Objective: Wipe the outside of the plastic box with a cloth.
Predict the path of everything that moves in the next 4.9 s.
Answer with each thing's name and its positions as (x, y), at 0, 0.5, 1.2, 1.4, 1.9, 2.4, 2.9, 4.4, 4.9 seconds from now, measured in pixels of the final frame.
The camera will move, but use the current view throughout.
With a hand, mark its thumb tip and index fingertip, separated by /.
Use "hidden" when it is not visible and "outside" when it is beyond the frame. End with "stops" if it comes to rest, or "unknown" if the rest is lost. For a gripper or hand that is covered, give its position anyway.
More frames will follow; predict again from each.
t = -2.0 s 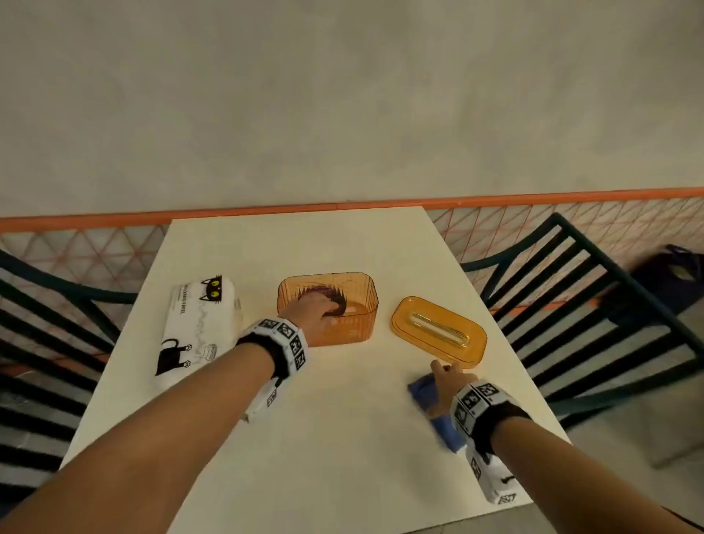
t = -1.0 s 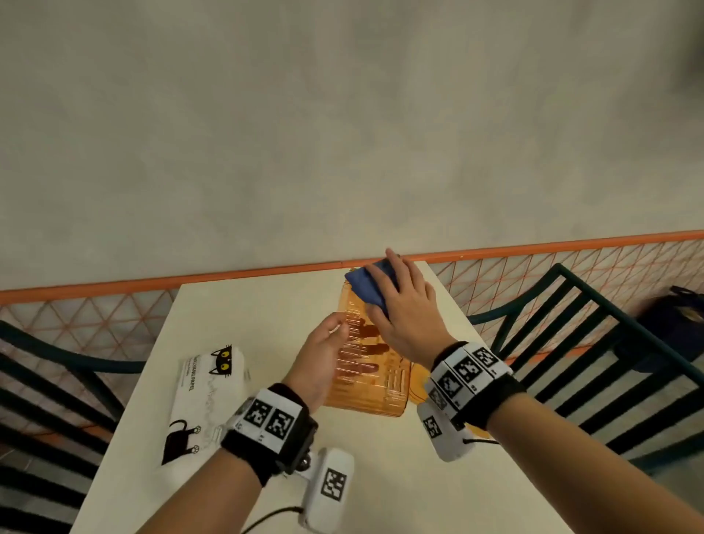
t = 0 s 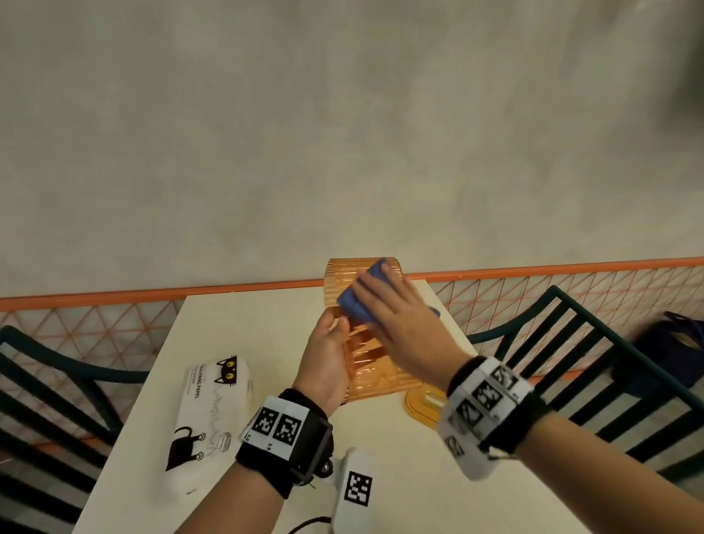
orange ribbed plastic box: (368, 330) (365, 325) (385, 330) (383, 343) (389, 346) (381, 367) (369, 351) (359, 336) (361, 328)
blue cloth: (365, 293) (376, 349) (378, 265) (367, 312) (390, 286) (391, 313) (386, 295) (373, 302) (385, 285)
left hand: (350, 319)/(364, 305) (339, 318)/(355, 313) (357, 316)/(367, 290) (359, 326)/(369, 298) (363, 336)/(377, 313) (370, 316)/(380, 294) (349, 321)/(369, 313) (338, 335)/(350, 323) (334, 327)/(345, 324)
right hand: (366, 322)/(353, 288) (370, 389)/(343, 354) (386, 296)/(363, 263) (379, 342)/(345, 311) (392, 289)/(371, 257) (386, 312)/(367, 280) (376, 287)/(355, 274) (361, 291)/(340, 276) (374, 267)/(354, 263)

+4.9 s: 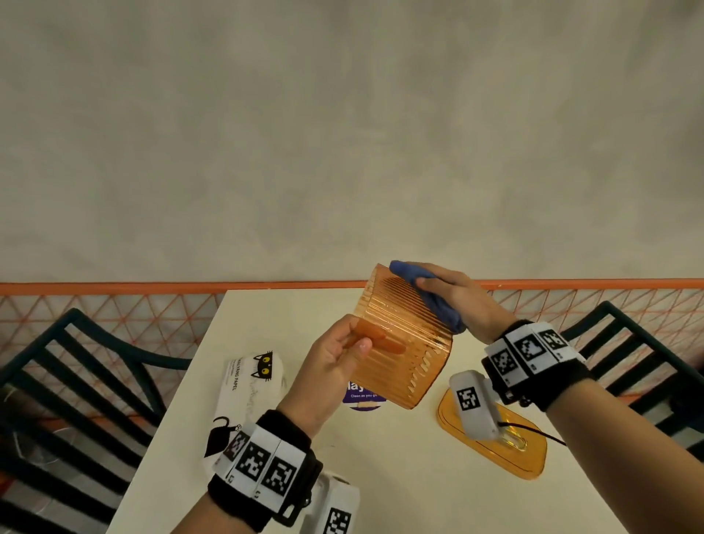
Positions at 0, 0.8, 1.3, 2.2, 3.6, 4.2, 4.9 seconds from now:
orange ribbed plastic box: (403, 336) (365, 314) (379, 320) (381, 382) (370, 361) (367, 371) (354, 370)
blue cloth: (427, 293) (372, 315) (355, 275) (375, 307) (402, 306) (402, 307) (452, 384)
left hand: (374, 333)/(387, 331) (359, 299)/(372, 276) (360, 312)/(372, 297) (380, 337)/(392, 317) (368, 331)/(386, 327) (384, 352)/(404, 357) (387, 369)/(402, 379)
right hand: (416, 274)/(396, 268) (372, 321)/(349, 297) (364, 292)/(336, 272) (385, 311)/(355, 291) (394, 298)/(370, 273) (390, 292)/(369, 279) (431, 353)/(425, 365)

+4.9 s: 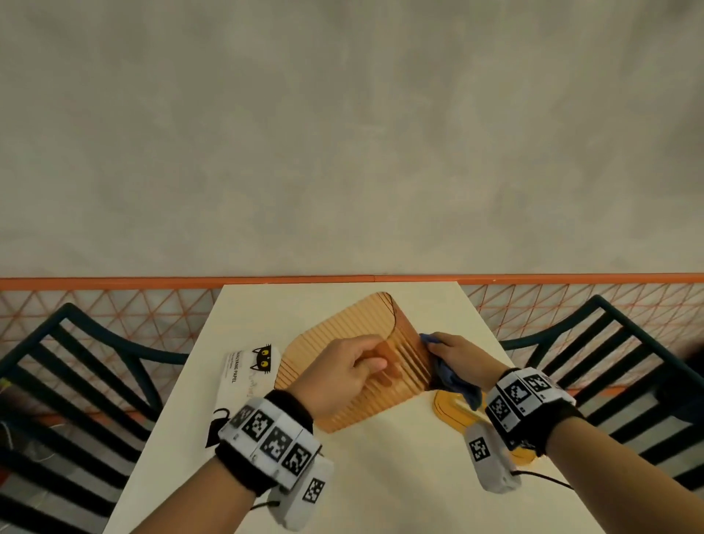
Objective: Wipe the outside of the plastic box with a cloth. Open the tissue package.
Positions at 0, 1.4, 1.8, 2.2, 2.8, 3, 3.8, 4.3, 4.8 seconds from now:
orange ribbed plastic box: (354, 359) (369, 382) stops
blue cloth: (449, 372) (466, 472) (462, 457) stops
cat-print plastic tissue package: (244, 388) (244, 388) (244, 388) (244, 388) (243, 396) (248, 393) (203, 386) (187, 401) (185, 414)
left hand: (387, 357)/(401, 366) (408, 405)/(411, 390) (375, 371)/(377, 358) (262, 394)/(250, 377) (243, 400)/(247, 397) (226, 394)/(238, 366) (181, 412)/(150, 397) (152, 428)/(160, 429) (157, 442)/(169, 441)
right hand: (428, 342)/(422, 354) (465, 488)/(463, 491) (448, 440)/(437, 424) (326, 398)/(323, 403) (285, 392)/(293, 398) (282, 392)/(291, 398) (292, 395)/(296, 401) (292, 401)/(296, 404) (294, 403)/(298, 409)

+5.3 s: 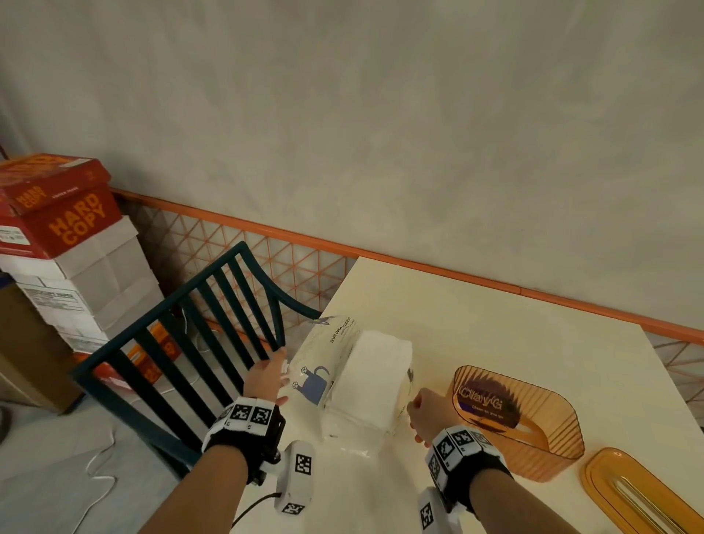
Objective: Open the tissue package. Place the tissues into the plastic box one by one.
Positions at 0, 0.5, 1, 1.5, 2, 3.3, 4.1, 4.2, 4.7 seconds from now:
cat-print plastic tissue package: (321, 366) (324, 357) (341, 346) (318, 351) stops
white folded tissues: hidden hidden hidden (381, 364) (378, 364) (492, 348) (499, 350) (506, 351) (558, 407)
left hand: (286, 350)/(288, 366) (312, 322)/(317, 328) (331, 314)/(335, 297) (403, 385)/(381, 362) (387, 365)/(378, 360) (458, 364)/(464, 345) (465, 328)/(466, 333) (475, 335)/(472, 333) (541, 413)/(525, 384)
right hand: (410, 403)/(413, 410) (417, 394)/(416, 402) (417, 385)/(419, 398) (462, 397)/(463, 397) (472, 404)/(472, 402) (525, 311)/(494, 332) (539, 342)/(528, 341) (546, 348)/(538, 344) (597, 430)/(605, 394)

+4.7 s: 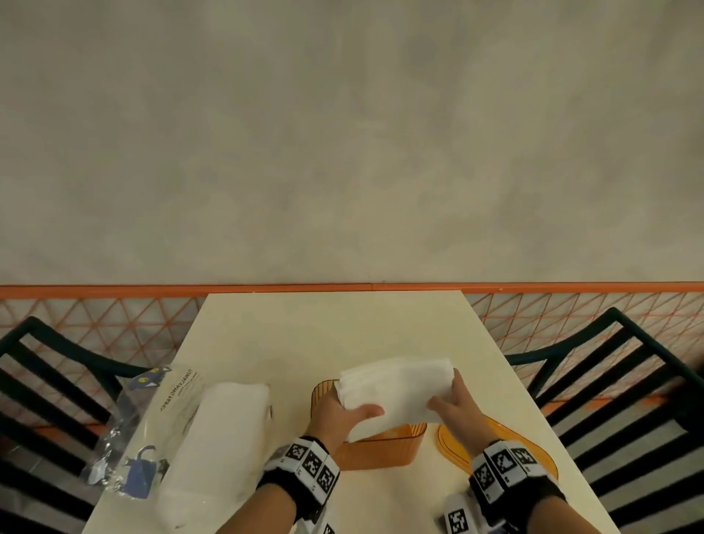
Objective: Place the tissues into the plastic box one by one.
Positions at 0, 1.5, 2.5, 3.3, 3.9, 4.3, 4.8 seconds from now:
white folded tissues: (396, 395) (374, 401) (366, 392) (368, 431) stops
white folded tissues: hidden hidden hidden (222, 417) (222, 417) (217, 426) (247, 382)
left hand: (382, 408)/(367, 384) (331, 405)/(326, 393) (342, 393)/(342, 389) (248, 418)/(231, 409) (245, 422)/(237, 407) (237, 441)/(231, 415) (226, 376)/(230, 361)
right hand: (428, 403)/(427, 368) (399, 398)/(401, 394) (389, 405)/(373, 391) (412, 413)/(409, 380) (410, 416)/(410, 383) (410, 417)/(410, 384) (380, 375)/(386, 354)

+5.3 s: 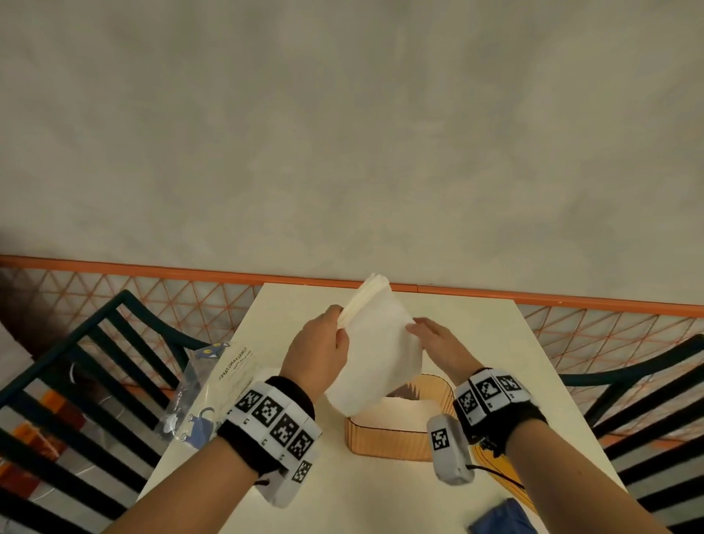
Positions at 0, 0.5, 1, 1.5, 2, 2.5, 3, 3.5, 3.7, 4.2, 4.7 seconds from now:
white folded tissues: (374, 347) (419, 366) (408, 347) (413, 376) (408, 379) (407, 401) (399, 412) stops
left hand: (341, 322)/(342, 312) (394, 378)/(404, 356) (342, 347)/(376, 362) (370, 356)/(367, 357) (363, 356)/(354, 346) (363, 382)/(364, 376) (366, 407)/(382, 387) (362, 416)/(378, 402) (367, 417)/(379, 400) (306, 402)/(276, 384) (291, 391)/(276, 389)
right hand: (409, 323)/(401, 320) (439, 320)/(422, 353) (442, 334)/(433, 327) (451, 353)/(449, 358) (450, 370)/(447, 369) (447, 386)/(446, 392) (432, 398)/(420, 382) (430, 417)/(411, 391) (424, 422)/(412, 393) (447, 401)/(451, 383) (450, 410)/(450, 393)

